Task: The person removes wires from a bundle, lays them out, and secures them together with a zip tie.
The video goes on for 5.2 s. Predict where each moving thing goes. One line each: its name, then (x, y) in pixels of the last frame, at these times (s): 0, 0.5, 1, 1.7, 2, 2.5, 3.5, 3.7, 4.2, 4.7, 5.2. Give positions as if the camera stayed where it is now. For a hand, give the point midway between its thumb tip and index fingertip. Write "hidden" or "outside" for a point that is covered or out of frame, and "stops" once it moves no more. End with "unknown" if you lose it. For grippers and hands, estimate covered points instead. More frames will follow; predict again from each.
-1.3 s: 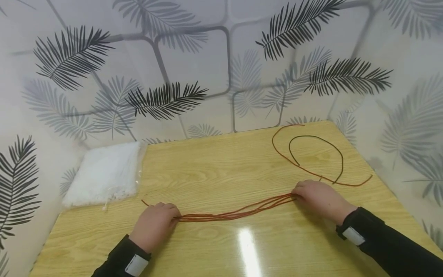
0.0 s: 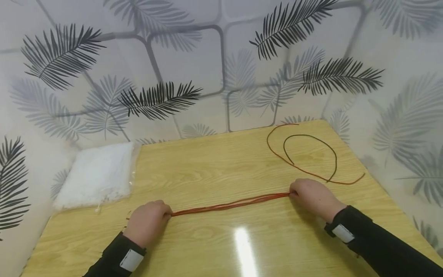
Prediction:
black wire: (314, 137) (314, 137) (314, 137) (312, 136) (312, 137) (310, 132) (236, 191) (234, 197) (230, 204) (232, 195) (232, 198)
left hand: (176, 210) (178, 211) (179, 207) (176, 210) (177, 210) (177, 210) (189, 207) (199, 205) (223, 202) (205, 195) (188, 198)
right hand: (286, 191) (288, 184) (321, 151) (330, 156) (331, 156) (322, 150) (256, 189) (252, 194) (246, 196) (262, 191) (274, 191)

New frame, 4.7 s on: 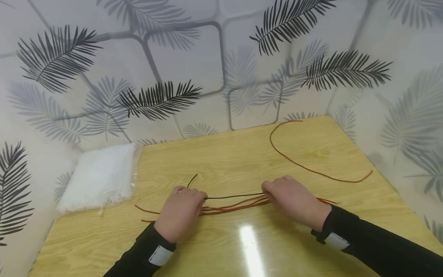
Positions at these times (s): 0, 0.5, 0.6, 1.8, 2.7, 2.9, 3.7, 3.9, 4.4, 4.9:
black wire: (234, 196) (234, 199) (234, 199) (239, 205) (240, 199) stops
left hand: (207, 196) (190, 199) (189, 200) (191, 203) (186, 206) (185, 207) stops
right hand: (265, 191) (278, 191) (279, 191) (279, 189) (285, 191) stops

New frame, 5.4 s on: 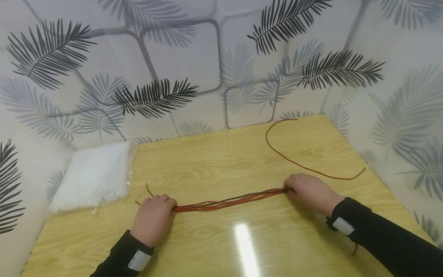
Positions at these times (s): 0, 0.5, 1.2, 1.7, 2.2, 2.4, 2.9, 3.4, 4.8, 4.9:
single red wire: (294, 162) (294, 162) (294, 162) (294, 161) (291, 153) (286, 155) (236, 189) (229, 198) hidden hidden
left hand: (180, 205) (181, 203) (181, 206) (183, 206) (184, 207) (187, 205) (214, 192) (202, 200) (175, 205) (176, 205)
right hand: (283, 186) (288, 169) (302, 167) (302, 166) (303, 160) (295, 160) (259, 184) (256, 190) (281, 184) (279, 185)

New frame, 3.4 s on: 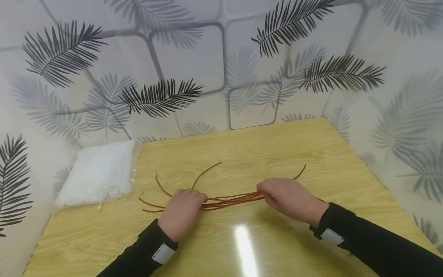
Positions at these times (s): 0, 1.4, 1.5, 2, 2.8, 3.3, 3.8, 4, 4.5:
left hand: (205, 198) (178, 203) (179, 203) (194, 202) (187, 208) (182, 206) (188, 210) (191, 211) (179, 208)
right hand: (258, 188) (282, 184) (281, 185) (280, 188) (284, 187) stops

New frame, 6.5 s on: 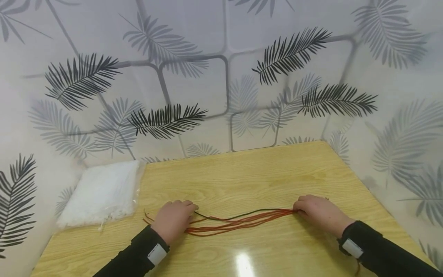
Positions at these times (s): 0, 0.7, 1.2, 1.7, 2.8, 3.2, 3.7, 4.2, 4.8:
left hand: (198, 209) (187, 213) (179, 217) (184, 223) (177, 226) (177, 225) (168, 220) (126, 209) (111, 215)
right hand: (290, 208) (291, 208) (292, 208) (293, 208) (294, 206) (293, 206) (289, 203) (276, 211) (275, 216)

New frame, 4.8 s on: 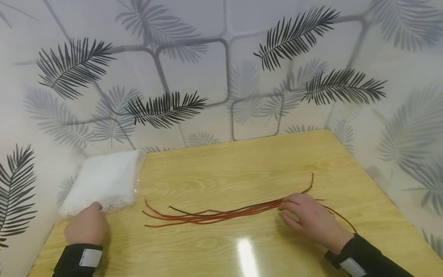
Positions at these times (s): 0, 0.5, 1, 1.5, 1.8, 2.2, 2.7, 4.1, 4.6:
white zip tie: hidden hidden (254, 216) (270, 210) (271, 219) (278, 229) (265, 230) (257, 216) (250, 214)
left hand: (112, 206) (151, 204) (234, 237) (257, 246) (242, 222) (239, 209) (240, 207) (241, 201) (230, 195)
right hand: (276, 207) (269, 209) (246, 222) (265, 219) (275, 224) (292, 233) (281, 238) (268, 217) (264, 224)

